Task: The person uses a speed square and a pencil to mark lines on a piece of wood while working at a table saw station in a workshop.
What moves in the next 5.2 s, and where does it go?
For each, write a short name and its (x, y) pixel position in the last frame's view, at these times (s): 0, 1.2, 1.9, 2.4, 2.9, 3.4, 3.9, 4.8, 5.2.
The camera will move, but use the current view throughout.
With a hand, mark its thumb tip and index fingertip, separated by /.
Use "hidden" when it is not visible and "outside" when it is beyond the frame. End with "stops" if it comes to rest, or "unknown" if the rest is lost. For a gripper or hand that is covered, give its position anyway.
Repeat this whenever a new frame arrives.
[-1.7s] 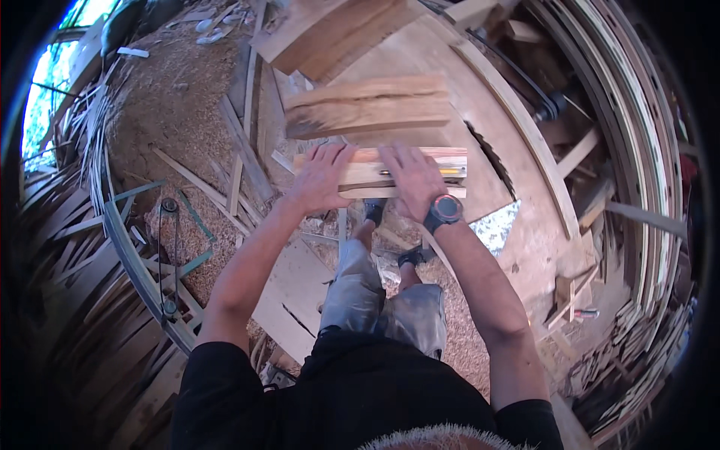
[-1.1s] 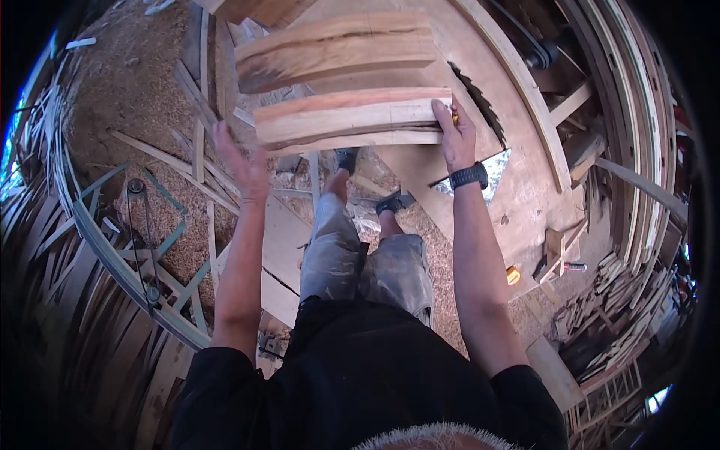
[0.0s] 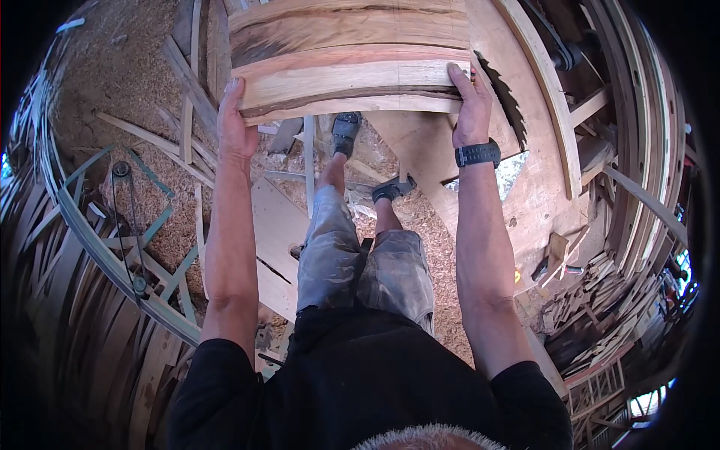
metal speed square: (503, 173) (503, 173) (492, 178) (492, 177) (456, 200) (385, 176) (354, 159) (342, 118) (369, 93)
yellow pencil: hidden hidden hidden (515, 188) (483, 218) (438, 198) (414, 215) (388, 174) (408, 156)
left hand: (239, 77)/(248, 68) (235, 76)/(248, 68) (219, 95)/(233, 81) (238, 133)/(252, 114) (409, 221)/(408, 184) (357, 186)/(370, 170) (358, 187)/(360, 161) (311, 140)/(331, 130) (366, 151)/(369, 102)
right hand: (453, 64)/(453, 51) (474, 57)/(458, 52) (483, 174)/(514, 185) (492, 173)/(514, 187) (461, 201)/(459, 194) (420, 171)/(420, 161) (386, 206)/(388, 162) (373, 140)/(371, 132) (389, 120)/(394, 114)

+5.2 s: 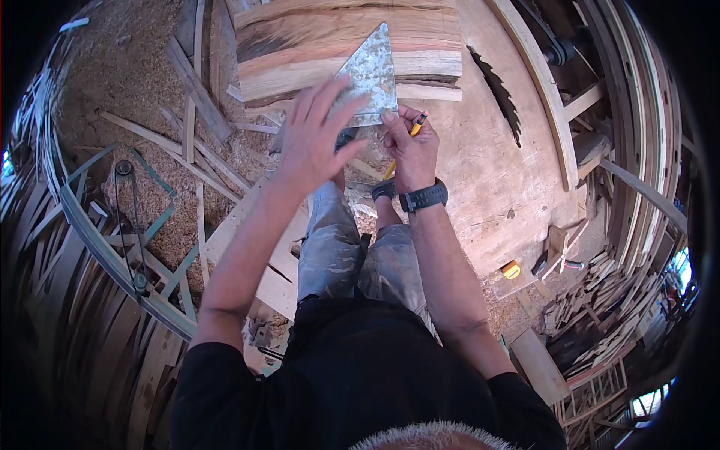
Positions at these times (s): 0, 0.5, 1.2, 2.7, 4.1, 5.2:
metal speed square: (367, 85) (375, 76) (371, 73) (374, 73) (383, 81) (418, 74)
yellow pencil: (405, 146) (402, 140) (400, 139) (431, 87) (424, 130) (435, 135)
left hand: (365, 140)/(367, 92) (367, 112)/(379, 57) (363, 113)/(375, 56) (362, 112)/(377, 57) (366, 123)/(372, 65) (381, 112)/(381, 52)
right hand: (386, 112)/(391, 106) (389, 99)/(392, 102) (386, 100)/(388, 101) (434, 80)/(425, 68) (407, 107)/(395, 114) (427, 97)/(423, 102)

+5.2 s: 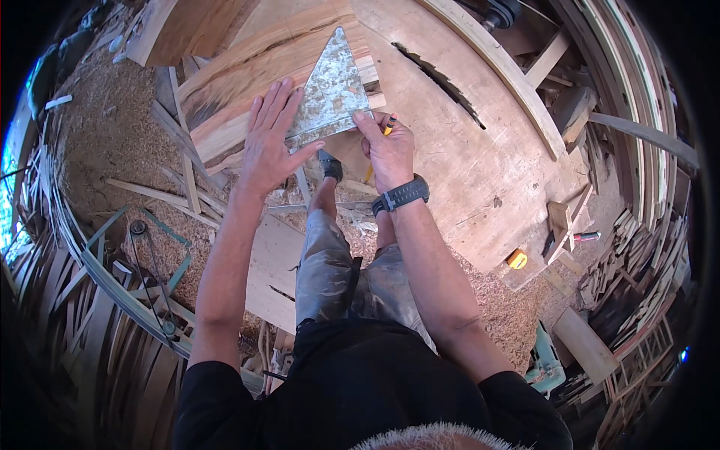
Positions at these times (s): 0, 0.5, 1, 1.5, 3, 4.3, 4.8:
metal speed square: (332, 96) (335, 92) (339, 92) (340, 93) (343, 92) (195, 142) (188, 144)
yellow pencil: (380, 146) (382, 146) (383, 148) (384, 149) (392, 92) (396, 111) (391, 109)
left hand: (321, 140)/(300, 85) (334, 144)/(318, 81) (338, 133)/(332, 77) (338, 134)/(332, 79) (336, 134)/(332, 80) (187, 159)/(191, 141) (184, 160)/(188, 142)
right hand: (360, 111)/(360, 117) (360, 111)/(360, 117) (363, 112)/(362, 116) (364, 111)/(362, 116) (382, 50)/(365, 51) (384, 48)/(383, 54) (379, 50)/(374, 58)

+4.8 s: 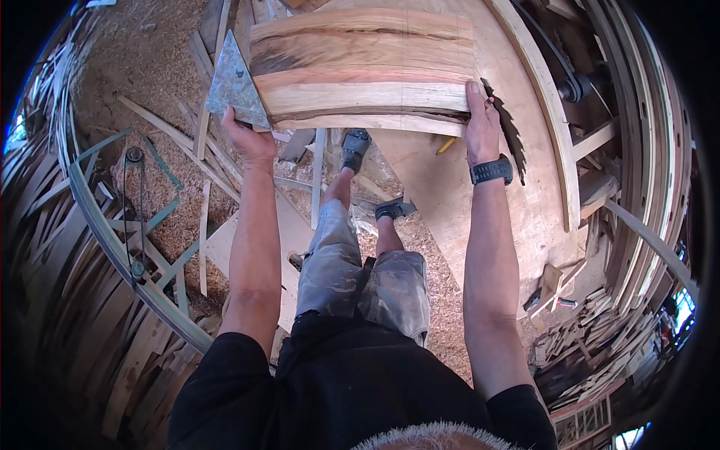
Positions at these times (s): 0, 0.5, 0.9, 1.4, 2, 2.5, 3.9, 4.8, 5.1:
pale wood block with pink and dark streaks: (364, 98) (363, 99) (359, 98) (361, 93) (345, 89) (373, 93) (366, 95) (365, 89) (375, 84)
metal speed square: (234, 88) (232, 88) (231, 86) (228, 86) (218, 86) (368, 92) (439, 130) (453, 128) (467, 129)
yellow pencil: (456, 136) (454, 137) (448, 137) (440, 133) (452, 139) (426, 181) (447, 187) (447, 187) (460, 186)
left hand: (225, 103)/(234, 86) (225, 103)/(234, 87) (224, 103)/(234, 87) (223, 100)/(234, 84) (212, 104)/(221, 88) (337, 120)/(340, 82) (267, 72)/(282, 79) (251, 91)/(276, 80) (248, 99)/(271, 76)
right hand: (472, 80)/(456, 82) (470, 80)/(454, 83) (473, 80)/(451, 83) (473, 82)/(453, 78) (471, 94)/(469, 79) (401, 158)/(402, 133) (473, 151)/(457, 151) (481, 155)/(463, 143) (487, 153)/(473, 135)

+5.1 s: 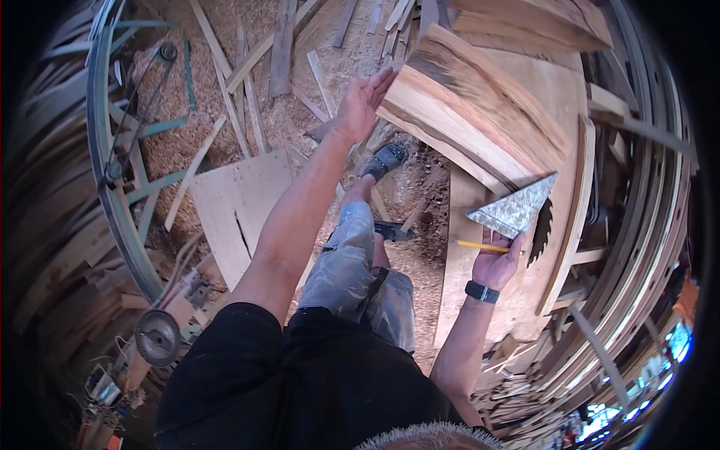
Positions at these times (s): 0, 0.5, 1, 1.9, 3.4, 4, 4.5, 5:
pale wood block with pink and dark streaks: (467, 132) (483, 137) (478, 136) (469, 138) (474, 142) stops
metal speed square: (516, 209) (536, 221) (534, 223) (523, 221) (503, 175) (501, 173) (506, 176) (510, 179)
yellow pencil: (489, 247) (497, 250) (494, 250) (490, 249) (482, 236) (486, 235) (558, 235) (528, 232)
left hand: (366, 73)/(392, 66) (345, 89)/(371, 83) (397, 72)/(419, 72) (405, 86)/(408, 65) (476, 191)/(518, 170) unknown
right hand: (524, 234)/(517, 215) (532, 238)/(526, 221) (532, 239)/(527, 222) (527, 239)/(523, 220) (506, 205)/(494, 205) (507, 206)/(497, 199) (575, 246)/(562, 222) (534, 232)/(531, 219)

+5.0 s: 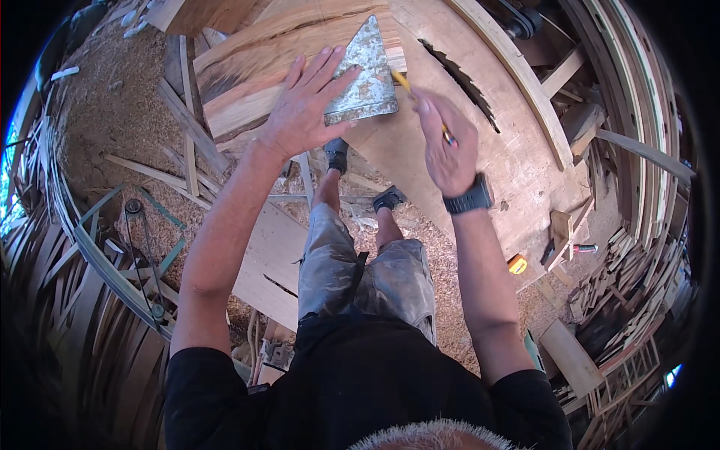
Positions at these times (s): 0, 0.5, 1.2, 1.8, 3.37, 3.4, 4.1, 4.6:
pale wood block with pink and dark streaks: (306, 88) (306, 88) (306, 88) (306, 88) (307, 92) (308, 91) (327, 110) (321, 92)
metal speed square: (364, 80) (366, 81) (344, 85) (309, 93) (488, 183) stops
yellow pencil: (423, 106) (415, 73) (379, 153) (356, 150) (458, 176) (458, 173) (454, 96) (451, 94)
left hand: (347, 119)/(359, 66) (349, 118)/(363, 65) (334, 124)/(339, 70) (303, 133)/(294, 83) (216, 122)/(230, 114) (214, 121)/(228, 113) (229, 126)/(256, 135) (217, 102)/(247, 100)
right hand: (425, 101)/(417, 91) (418, 70)/(411, 60) (380, 101)/(366, 109) (338, 111)/(331, 117) (471, 155)/(468, 143) (454, 134)/(450, 121) (429, 83)/(422, 81) (428, 75)/(421, 79)

